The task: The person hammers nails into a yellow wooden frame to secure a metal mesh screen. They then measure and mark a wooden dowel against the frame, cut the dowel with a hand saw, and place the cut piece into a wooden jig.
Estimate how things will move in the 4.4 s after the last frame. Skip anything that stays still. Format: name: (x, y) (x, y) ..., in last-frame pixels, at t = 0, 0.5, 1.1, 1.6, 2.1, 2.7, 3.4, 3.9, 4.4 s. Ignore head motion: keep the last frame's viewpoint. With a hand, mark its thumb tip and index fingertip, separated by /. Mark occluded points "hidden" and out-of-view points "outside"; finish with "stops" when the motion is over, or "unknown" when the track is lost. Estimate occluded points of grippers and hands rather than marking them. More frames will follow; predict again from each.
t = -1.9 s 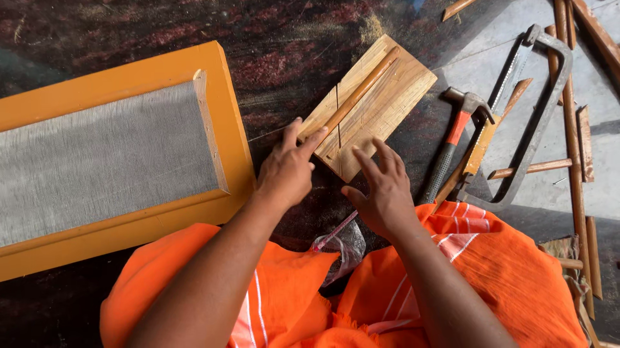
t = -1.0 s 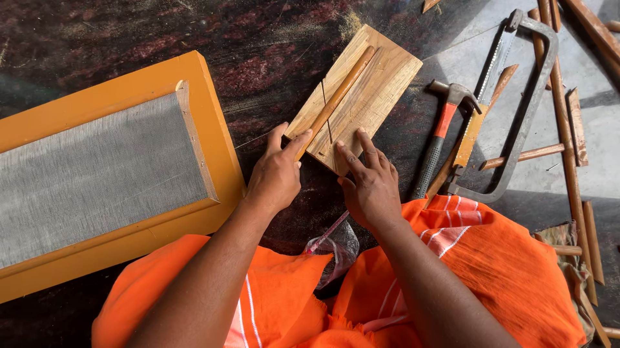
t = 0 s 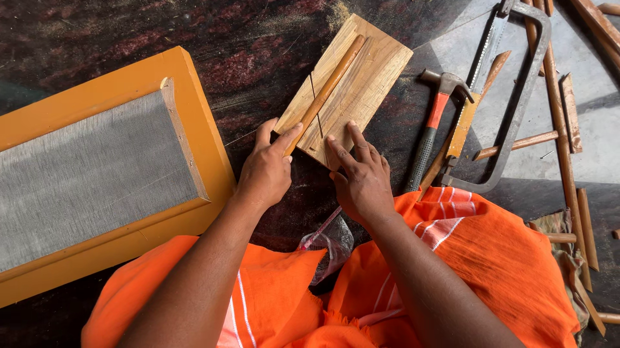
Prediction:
hacksaw with yellow blade: (498, 95) (498, 95) (479, 109) (494, 119) (490, 110) (304, 129) (298, 138) (291, 136) (288, 130)
wooden dowel strip: (324, 95) (322, 96) (323, 103) (321, 104) (321, 107) (311, 119) (308, 124) stops
left hand: (287, 160)/(296, 123) (300, 158)/(295, 128) (306, 151)/(294, 133) (305, 152)/(298, 135) (312, 158)/(296, 135) (306, 159)/(294, 135) (300, 148)/(300, 131) stops
right hand: (332, 178)/(329, 140) (329, 179)/(324, 140) (479, 152)/(491, 161) (504, 169)/(505, 167) (533, 155)/(516, 179) (354, 191)/(341, 176) (347, 193)/(337, 175) (342, 193)/(331, 173) (339, 195)/(329, 173)

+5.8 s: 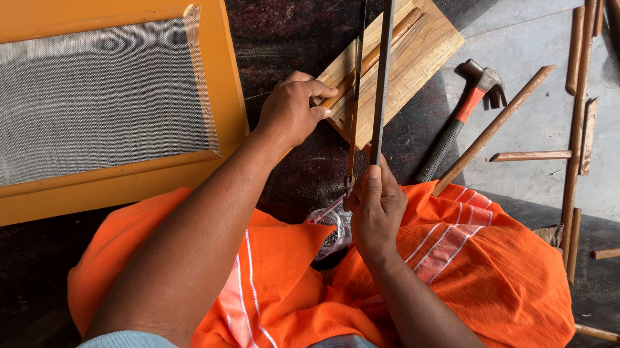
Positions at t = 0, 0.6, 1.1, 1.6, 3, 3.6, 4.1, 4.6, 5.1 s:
hacksaw with yellow blade: (370, 93) (367, 94) (363, 90) (363, 101) (362, 81) (359, 91) (361, 95) (358, 89) (361, 86)
wooden dowel strip: (344, 85) (347, 81) (350, 87) (348, 84) (343, 74) (345, 70) (346, 66) stops
left hand: (328, 113)/(332, 94) (320, 115)/(338, 81) (340, 126)/(342, 86) (338, 123)/(341, 83) (341, 118)/(341, 79) (340, 113)/(337, 74) (340, 112)/(339, 72) (342, 108)/(340, 67) (340, 106)/(339, 66)
right hand: (374, 170)/(365, 146) (370, 170)/(364, 149) (364, 163)/(361, 145) (364, 179)/(360, 161) (373, 142)/(359, 143) (365, 166)/(373, 144) (371, 171)/(379, 149) (367, 162)/(376, 136) (369, 154)/(377, 131)

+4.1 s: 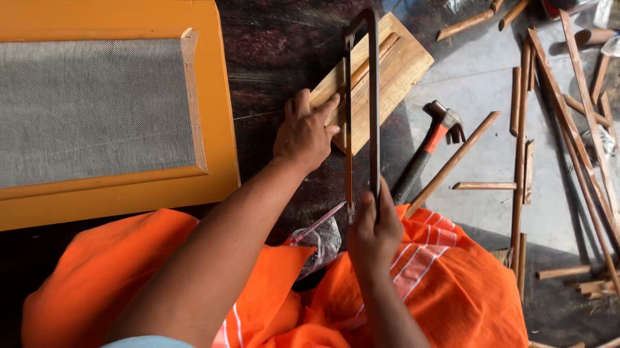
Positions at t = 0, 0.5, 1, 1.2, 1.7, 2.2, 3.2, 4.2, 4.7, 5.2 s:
hacksaw with yellow blade: (362, 118) (363, 113) (364, 111) (360, 77) (365, 103) (367, 114) (358, 71) (367, 122) (361, 63) (357, 46)
wooden dowel strip: (343, 90) (346, 84) (343, 84) (343, 81) (346, 77) (345, 76) (339, 74) (349, 73) (343, 63) (337, 81)
left hand: (335, 132)/(336, 95) (337, 129)/(337, 90) (336, 127)/(336, 90) (335, 128)/(334, 91) (337, 124)/(336, 87) (337, 125)/(336, 88) (334, 121)/(333, 86) (338, 119)/(338, 79) (333, 108)/(331, 71) (334, 110)/(336, 75)
right hand: (370, 188)/(377, 167) (370, 180)/(378, 157) (371, 173)/(376, 151) (369, 143)/(376, 121) (371, 191)/(376, 172) (376, 176)/(379, 153) (368, 140)/(371, 126) (377, 166)/(378, 141) (378, 126)/(385, 104) (373, 100)/(378, 86)

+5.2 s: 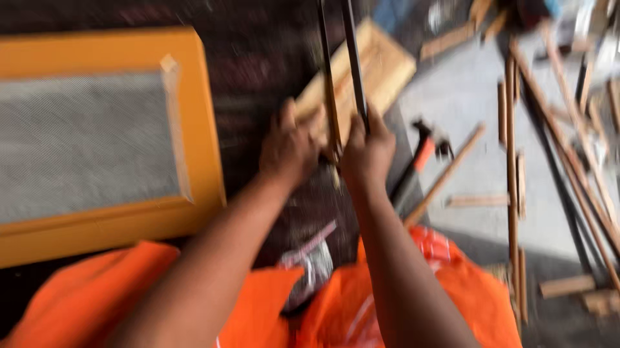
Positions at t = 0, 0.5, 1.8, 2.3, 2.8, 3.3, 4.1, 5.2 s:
hacksaw with yellow blade: (343, 68) (505, 143) (574, 192) (574, 187) (579, 179) (564, 175) (538, 178) (524, 175)
wooden dowel strip: (321, 108) (324, 120) (355, 248) stops
wooden dowel strip: (445, 175) (445, 175) (487, 168) (448, 146) (383, 175) (364, 172) (359, 128) (374, 87)
left hand: (324, 129)/(324, 95) (327, 136)/(317, 97) (436, 199)/(431, 192) (434, 203)/(426, 200) (394, 196)/(385, 196) (338, 165)/(337, 157) (287, 201)/(282, 186) (334, 117)/(320, 116)
right hand: (361, 119)/(366, 104) (529, 217)/(517, 226) (571, 238)/(558, 251) (571, 237)/(557, 252) (578, 237)/(570, 239) (572, 232)/(558, 243) (555, 229)/(544, 243) (543, 229)/(533, 240)

